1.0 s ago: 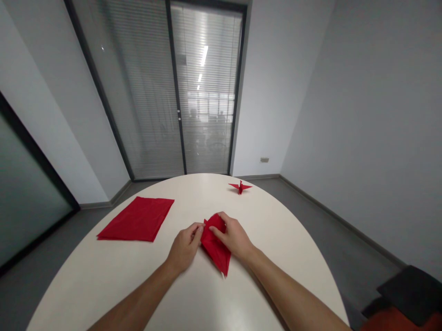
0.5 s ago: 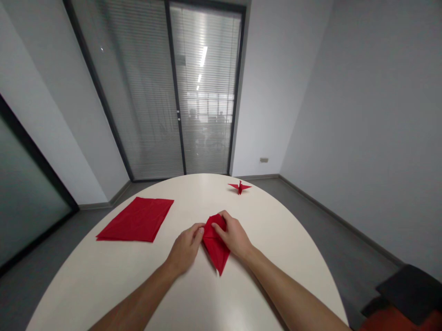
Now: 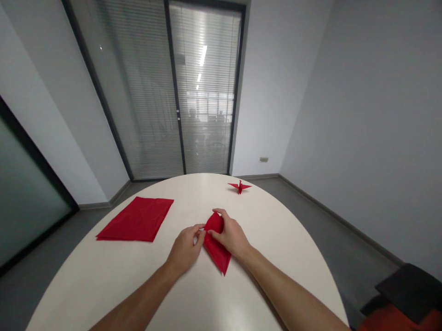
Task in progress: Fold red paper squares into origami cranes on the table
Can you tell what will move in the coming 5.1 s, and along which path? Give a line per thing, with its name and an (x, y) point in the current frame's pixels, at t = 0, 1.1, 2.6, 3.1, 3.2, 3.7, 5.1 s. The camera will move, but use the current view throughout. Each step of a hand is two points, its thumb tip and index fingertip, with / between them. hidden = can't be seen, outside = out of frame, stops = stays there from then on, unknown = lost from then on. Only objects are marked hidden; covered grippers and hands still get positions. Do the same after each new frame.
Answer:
partly folded red origami paper: (217, 242) (220, 246) (214, 241) (216, 241) (216, 242) (216, 240) (209, 233)
left hand: (204, 231)/(209, 227) (207, 240)/(210, 232) (209, 242)/(216, 238) (210, 251)/(221, 238) (210, 251)/(221, 239) (212, 255)/(222, 245) (204, 246)/(213, 232)
right hand: (212, 232)/(214, 212) (212, 224)/(212, 219) (219, 233)/(216, 218) (223, 229)/(216, 213) (222, 230)/(213, 219) (223, 226)/(217, 219) (212, 245)/(211, 222)

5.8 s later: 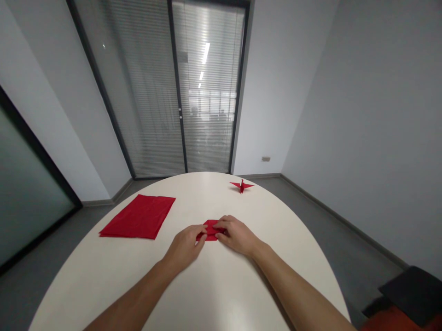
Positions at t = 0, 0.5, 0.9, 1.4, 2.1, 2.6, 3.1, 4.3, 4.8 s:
left hand: (203, 235)/(209, 232) (202, 233)/(208, 233) (199, 237)/(209, 235) (206, 241)/(215, 233) (205, 244)/(218, 240) (205, 242)/(215, 234) (204, 237)/(213, 232) stops
right hand: (218, 233)/(211, 229) (219, 231)/(214, 231) (221, 230)/(213, 229) (223, 229)/(215, 228) (220, 238)/(210, 228) (219, 235)/(211, 226) (224, 234)/(224, 238) (220, 242)/(218, 240) (222, 231)/(225, 232)

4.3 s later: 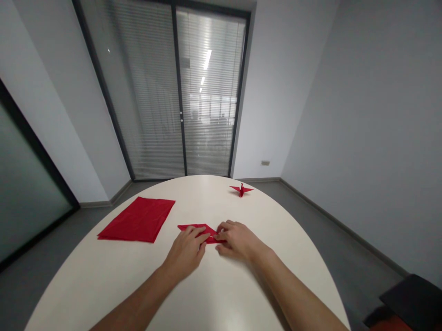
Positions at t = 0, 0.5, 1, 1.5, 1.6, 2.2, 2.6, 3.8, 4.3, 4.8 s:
left hand: (204, 241)/(212, 236) (203, 238)/(210, 236) (199, 235)/(207, 232) (198, 235)/(206, 232) (197, 234)/(205, 232) (203, 245)/(209, 229) (204, 245)/(207, 228) (203, 242)/(208, 229) (199, 236)/(206, 229) (200, 234)/(204, 233)
right hand: (220, 246)/(218, 245) (222, 235)/(225, 237) (218, 237)/(213, 239) (216, 241)/(208, 242) (215, 243)/(207, 244) (209, 252)/(206, 232) (219, 245)/(220, 246) (225, 235)/(220, 235) (225, 228)/(220, 228) (220, 232)/(219, 227)

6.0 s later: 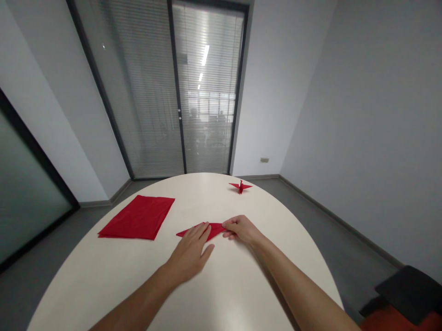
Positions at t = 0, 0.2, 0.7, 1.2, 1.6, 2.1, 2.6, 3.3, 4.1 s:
partly folded red origami paper: (207, 231) (207, 231) (206, 230) (207, 230) (206, 228) (206, 228) (206, 228) (206, 223) (206, 220)
left hand: (212, 245)/(213, 228) (213, 248)/(212, 228) (209, 247)/(212, 227) (207, 238)/(211, 229) (204, 237)/(207, 238) (201, 232)/(205, 235) (199, 234)/(208, 232) (198, 242)/(209, 228) (206, 240)/(210, 225)
right hand: (221, 225)/(221, 229) (224, 224)/(224, 229) (209, 242)/(208, 222) (213, 242)/(214, 224) (219, 236)/(212, 232) (221, 229)/(217, 232) (224, 229)/(216, 232) (206, 249)/(209, 226) (210, 242)/(212, 223)

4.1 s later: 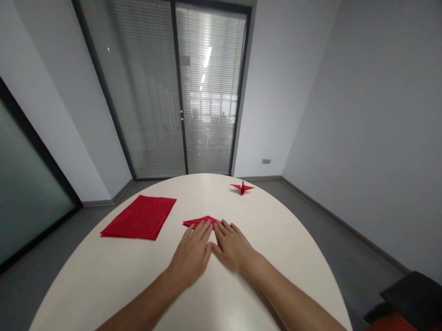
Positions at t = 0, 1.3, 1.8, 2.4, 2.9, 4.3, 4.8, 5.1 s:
partly folded red origami paper: (208, 222) (211, 227) (213, 230) (216, 229) (217, 229) (216, 226) (215, 222) (215, 221)
left hand: (207, 241)/(212, 227) (203, 241)/(212, 231) (202, 250)/(215, 234) (208, 251)/(218, 252) (207, 252)/(214, 250) (212, 249)/(216, 248) (213, 249)/(216, 233) (213, 251)/(215, 232)
right hand: (211, 244)/(214, 225) (223, 235)/(211, 228) (222, 236)/(213, 236) (226, 234)/(216, 235) (225, 230)/(220, 232) (221, 225)/(221, 227) (215, 239)/(215, 223) (213, 240)/(215, 222)

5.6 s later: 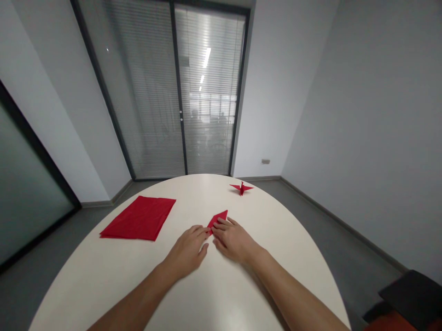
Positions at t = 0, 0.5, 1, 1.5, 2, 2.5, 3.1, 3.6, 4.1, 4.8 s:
partly folded red origami paper: (214, 224) (214, 229) (212, 233) (211, 232) (212, 234) stops
left hand: (207, 243)/(214, 235) (206, 238)/(210, 240) (204, 236)/(208, 239) (203, 235)/(206, 238) (203, 234)/(205, 238) (202, 235)/(204, 238) (201, 235)/(206, 235) (204, 236)/(207, 238) (201, 232)/(206, 230) (200, 234)/(206, 236)
right hand: (215, 240)/(211, 234) (222, 233)/(213, 235) (216, 232)/(212, 233) (214, 230)/(213, 232) (215, 234)/(212, 233) (218, 235)/(211, 230) (219, 232)/(212, 231) (216, 235)/(209, 234) (216, 243)/(209, 228) (215, 237)/(212, 237)

